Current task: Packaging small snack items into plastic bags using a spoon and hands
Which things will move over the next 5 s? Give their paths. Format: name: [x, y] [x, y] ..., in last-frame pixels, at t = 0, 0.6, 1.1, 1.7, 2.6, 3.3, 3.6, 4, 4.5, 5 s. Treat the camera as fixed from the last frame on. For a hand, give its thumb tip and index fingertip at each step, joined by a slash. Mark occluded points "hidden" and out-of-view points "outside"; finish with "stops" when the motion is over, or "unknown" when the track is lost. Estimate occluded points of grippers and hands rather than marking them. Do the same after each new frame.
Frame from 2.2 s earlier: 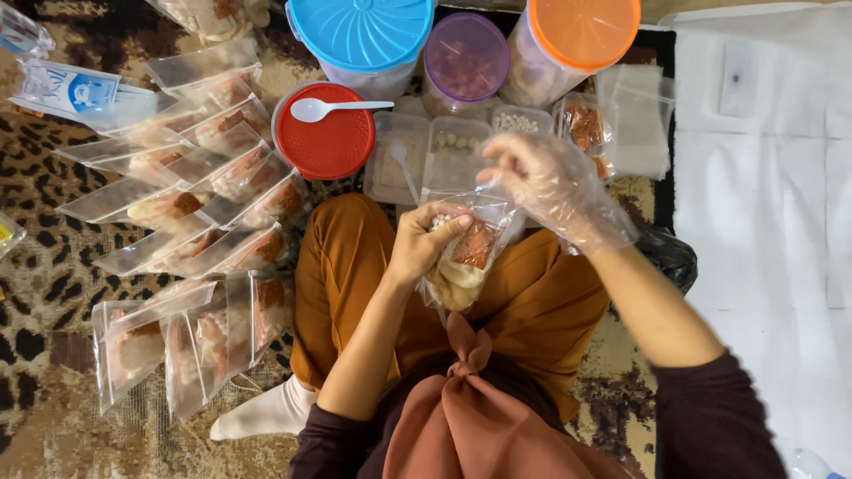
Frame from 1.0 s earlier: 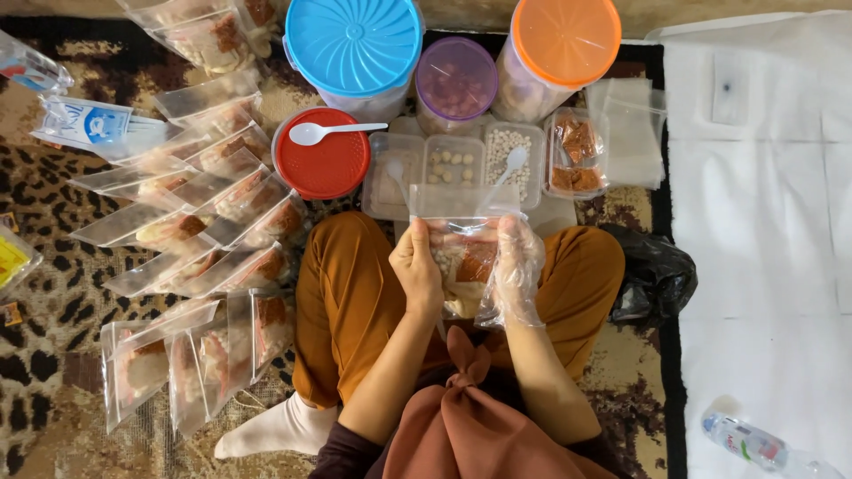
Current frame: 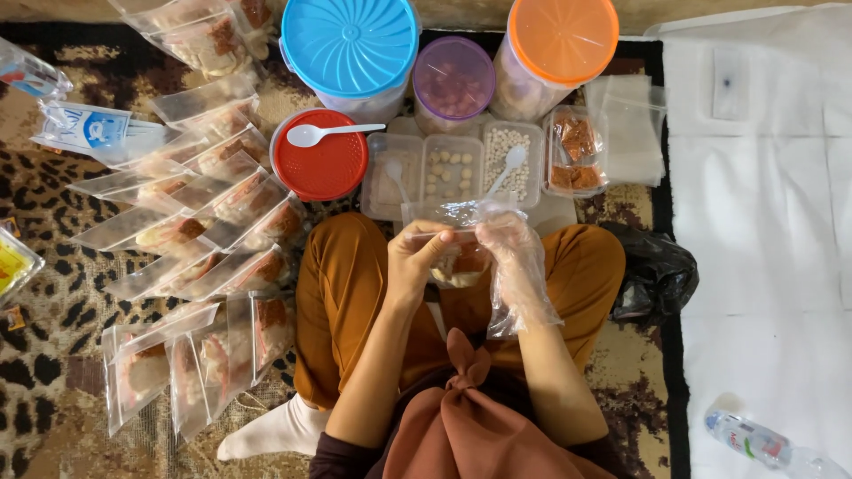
clear zip bag filled with snacks and red seasoning: [461, 247] [464, 248] [464, 249] [459, 248] [452, 250] [456, 264] [460, 269] [450, 262] stops
left hand: [455, 232]/[451, 227] [461, 237]/[454, 232] [448, 232]/[440, 237] [419, 218]/[422, 226] [433, 215]/[429, 226] [448, 227]/[442, 233] [456, 229]/[451, 237] [427, 218]/[425, 227] [423, 219]/[423, 232] [395, 212]/[403, 216]
right hand: [470, 222]/[479, 225] [494, 210]/[486, 231] [494, 207]/[496, 235] [486, 219]/[481, 237] [475, 242]/[469, 241] [477, 260]/[475, 258] [456, 250]/[472, 255] [474, 268]/[484, 276] [475, 252]/[487, 258] [441, 275]/[455, 247]

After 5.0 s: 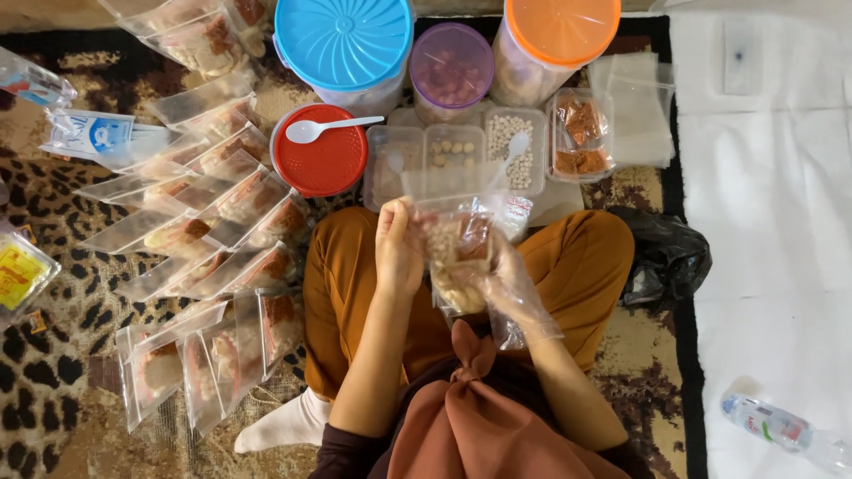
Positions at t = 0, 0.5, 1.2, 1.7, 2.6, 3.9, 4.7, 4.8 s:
clear zip bag filled with snacks and red seasoning: [458, 250] [490, 220] [496, 198] [504, 193] [464, 228] [487, 229] [464, 212] [461, 210]
left hand: [397, 203]/[404, 207] [508, 282]/[478, 225] [473, 271]/[458, 215] [427, 256]/[443, 227] [421, 227]/[431, 240] [455, 232]/[453, 222] [474, 275]/[464, 237] [470, 271]/[461, 230]
right hand: [444, 265]/[457, 236] [483, 227]/[498, 224] [468, 249]/[467, 243] [458, 243]/[470, 211] [487, 230]/[467, 234] [460, 214]/[491, 194] [464, 167]/[453, 148] [462, 162]/[454, 148]

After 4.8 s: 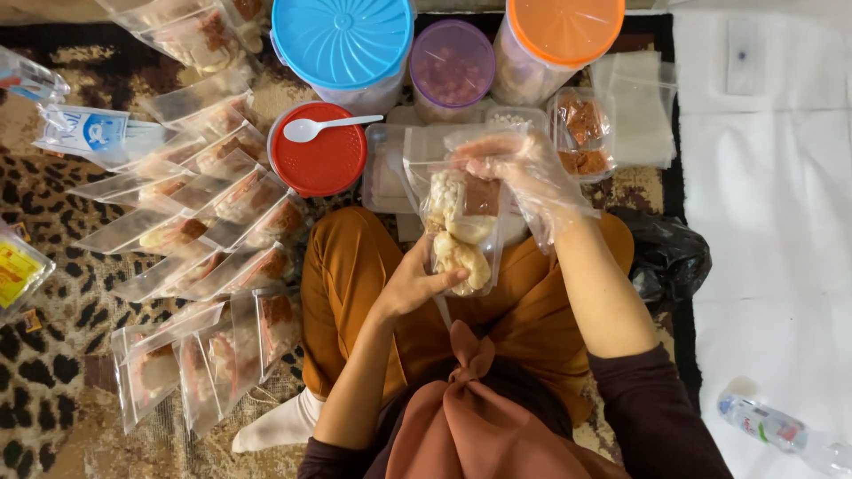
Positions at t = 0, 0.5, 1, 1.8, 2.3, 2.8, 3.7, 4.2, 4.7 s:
clear zip bag filled with snacks and red seasoning: [463, 213] [473, 217] [476, 220] [468, 216] [87, 418] outside [172, 454] [159, 457] [158, 457]
left hand: [472, 274]/[463, 232] [462, 279]/[457, 241] [480, 275]/[473, 248] [482, 250]/[471, 206] [192, 399]/[170, 374] outside [185, 441]/[181, 415] [204, 429]/[161, 432] [210, 475]/outside
right hand: [464, 165]/[457, 151] [494, 90]/[483, 82] [445, 170]/[445, 163] [463, 115]/[448, 128] [554, 83]/[543, 89] [509, 130]/[502, 137] [535, 172]/[530, 182] [529, 183]/[519, 191] [522, 189]/[514, 197]

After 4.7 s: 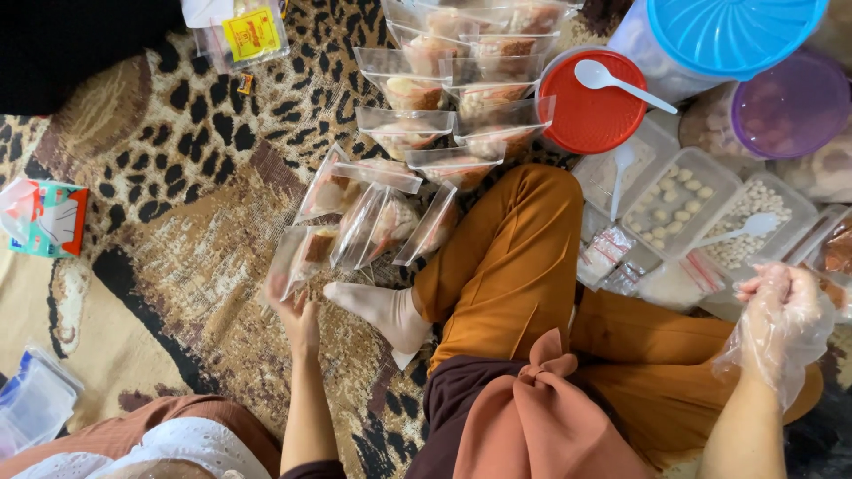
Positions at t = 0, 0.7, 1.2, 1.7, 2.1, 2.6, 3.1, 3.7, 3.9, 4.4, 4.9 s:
clear zip bag filled with snacks and red seasoning: [301, 259] [316, 251] stops
small empty clear zip bag: hidden hidden [604, 252] [604, 252] [604, 252] [605, 245] [599, 244] [605, 243] [607, 242] [634, 248] [701, 289]
left hand: [312, 299]/[271, 273] [494, 274]/[492, 272] [599, 231]/[596, 234] [575, 234]/[573, 243] [592, 245]/[586, 237] [589, 278]/[621, 247] [598, 263]/[599, 260] [606, 265]/[613, 254] [614, 254]/[611, 250] [617, 238]/[616, 240] [646, 272]/[646, 257]
right hand: [778, 272]/[756, 272] [778, 284]/[753, 288] [766, 308]/[743, 306] [755, 305]/[733, 303] [754, 306]/[732, 303] [753, 303]/[730, 302] [752, 306]/[730, 304] [746, 305]/[722, 304] [746, 306]/[724, 305] [727, 302]/[703, 302] [703, 294]/[708, 299]

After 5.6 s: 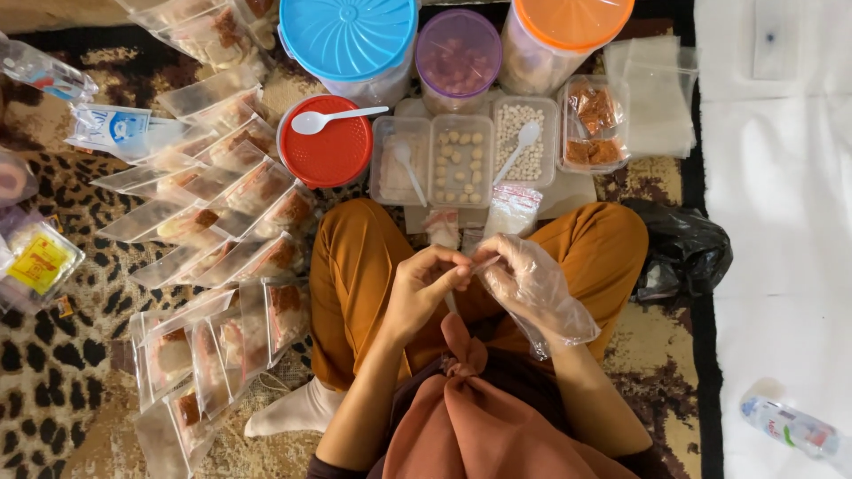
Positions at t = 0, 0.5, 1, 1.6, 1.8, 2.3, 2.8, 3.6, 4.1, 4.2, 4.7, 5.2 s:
small empty clear zip bag: [479, 263] [485, 264] [478, 257] [471, 237] [467, 237] [453, 244] [462, 245] [461, 246] [485, 250] stops
left hand: [466, 269]/[468, 261] [485, 277]/[478, 260] [468, 261]/[467, 258] [472, 257]/[472, 257] [469, 259]/[472, 263] [473, 266]/[470, 265] [468, 252]/[467, 252] [477, 275]/[483, 277] [503, 278]/[497, 240] [504, 276]/[497, 239] [498, 273]/[491, 236] [493, 273]/[482, 239]
right hand: [489, 267]/[475, 255] [484, 261]/[478, 254] [477, 242]/[485, 216] [475, 249]/[477, 253] [473, 248]/[477, 254] [478, 249]/[482, 251] [470, 256]/[475, 252] [496, 246]/[516, 244] [497, 263]/[513, 239] [497, 265]/[512, 237] [492, 269]/[492, 227] [489, 267]/[489, 228]

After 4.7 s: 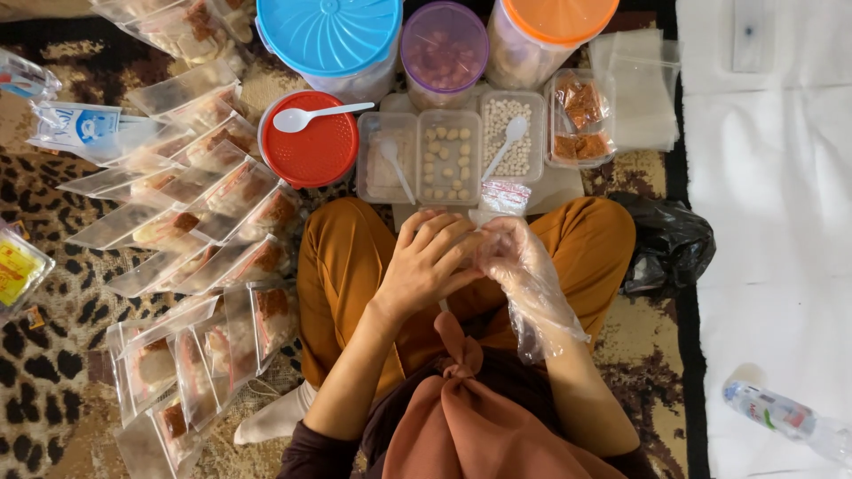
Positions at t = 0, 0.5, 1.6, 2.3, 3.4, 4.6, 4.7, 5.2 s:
small empty clear zip bag: [479, 239] [474, 241] [447, 246] [325, 215] [328, 213] [334, 194] stops
clear rectangular container lid: [387, 157] [387, 157] [387, 157] [387, 157] [409, 165] outside stops
small white plastic spoon: [394, 162] [394, 162] [394, 162] [394, 162] [394, 162] [394, 162] [394, 162] [397, 134]
left hand: [491, 271]/[483, 234] [486, 272]/[474, 237] [457, 275]/[445, 240] [334, 226]/[314, 204] [336, 221]/[317, 200] [341, 200]/[319, 180] stops
right hand: [484, 266]/[483, 224] [481, 264]/[480, 225] [458, 259]/[456, 230] [411, 213]/[402, 187] [442, 212]/[443, 211] [436, 168]/[425, 167] [435, 169]/[432, 159] [426, 146]/[434, 153]

